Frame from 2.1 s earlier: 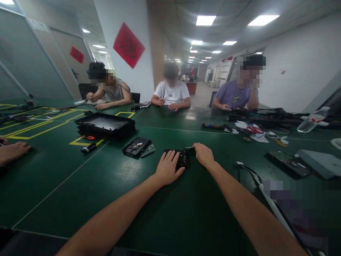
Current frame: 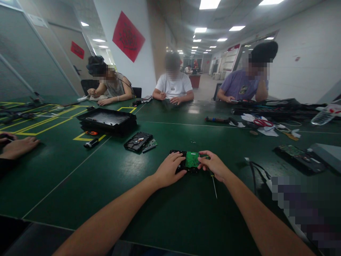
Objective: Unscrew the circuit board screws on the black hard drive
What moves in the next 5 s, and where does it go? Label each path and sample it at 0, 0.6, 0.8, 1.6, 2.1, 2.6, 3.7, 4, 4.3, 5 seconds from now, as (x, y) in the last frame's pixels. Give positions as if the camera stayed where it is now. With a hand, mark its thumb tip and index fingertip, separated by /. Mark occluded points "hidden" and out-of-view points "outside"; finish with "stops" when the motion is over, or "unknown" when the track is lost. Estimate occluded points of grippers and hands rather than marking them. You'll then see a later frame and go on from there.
yellow and black screwdriver: (213, 178) (214, 181) (214, 181) (214, 179) (208, 162) (217, 171) stops
left hand: (185, 170)/(186, 158) (185, 171)/(186, 163) (185, 170)/(186, 162) (187, 174)/(191, 166) (190, 172)/(192, 164) (191, 175)/(194, 167) (198, 142)/(196, 139) stops
right hand: (198, 158)/(198, 153) (197, 157)/(196, 153) (197, 158)/(197, 154) (197, 158)/(198, 153) (205, 151)/(206, 147) stops

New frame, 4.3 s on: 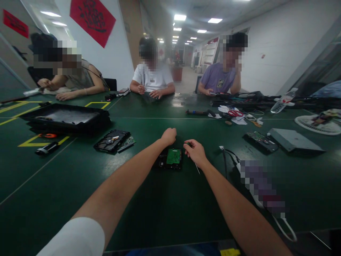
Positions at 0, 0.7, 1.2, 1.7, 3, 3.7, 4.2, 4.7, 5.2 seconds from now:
left hand: (178, 138)/(176, 133) (178, 137)/(176, 133) (175, 136)/(176, 135) (176, 137)/(175, 134) (174, 134)/(172, 131) (170, 136)/(174, 135) (171, 132)/(171, 133) (181, 143)/(181, 140) (183, 141)/(182, 142)

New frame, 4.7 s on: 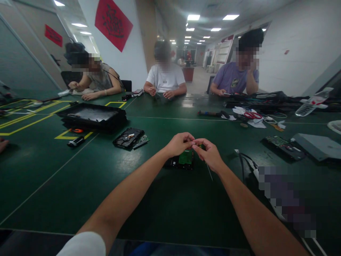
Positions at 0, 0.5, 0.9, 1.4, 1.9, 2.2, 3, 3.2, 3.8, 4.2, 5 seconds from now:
black hard drive: (179, 160) (179, 160) (179, 160) (180, 159) (179, 164) (181, 173) (185, 168) (186, 164) stops
yellow and black screwdriver: (207, 165) (208, 164) (209, 165) (209, 167) (209, 166) (209, 167) (210, 166) (210, 167) (212, 173) stops
left hand: (194, 143)/(194, 141) (196, 142)/(195, 142) (191, 138)/(193, 140) (183, 168)/(180, 150) (185, 174)/(177, 149) (178, 165)/(179, 150) (179, 183)/(182, 159) (186, 180)/(182, 156) (183, 183)/(186, 157) unknown
right hand: (194, 145)/(193, 142) (193, 144)/(194, 145) (196, 144)/(196, 146) (193, 148)/(194, 149) (194, 149)/(195, 149) (193, 149)/(195, 149) (194, 147)/(196, 147) (193, 149)/(194, 150) (191, 153)/(191, 155) stops

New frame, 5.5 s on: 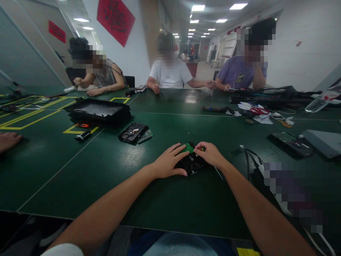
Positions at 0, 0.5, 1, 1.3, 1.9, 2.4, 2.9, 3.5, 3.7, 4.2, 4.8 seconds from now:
green circuit board: (188, 149) (188, 148) (188, 148) (187, 147) (186, 149) (185, 154) (188, 155) stops
yellow and black screwdriver: (215, 167) (214, 166) (214, 167) (210, 158) (210, 134) (212, 137) (207, 141) (207, 141) (207, 140) (204, 140) (206, 144)
left hand: (188, 176)/(189, 152) (187, 176)/(189, 152) (187, 176)/(189, 152) (187, 176)/(190, 152) (186, 177)/(189, 152) (188, 172)/(189, 155) (187, 167)/(189, 156) stops
right hand: (194, 150)/(195, 151) (194, 149)/(195, 150) (195, 150)/(195, 150) (202, 141)/(200, 139) (209, 127)/(218, 122) (208, 136)/(215, 124) (204, 140)/(211, 127) (203, 140)/(211, 127) (203, 140)/(211, 126) (202, 140)/(209, 127) (203, 141)/(207, 130)

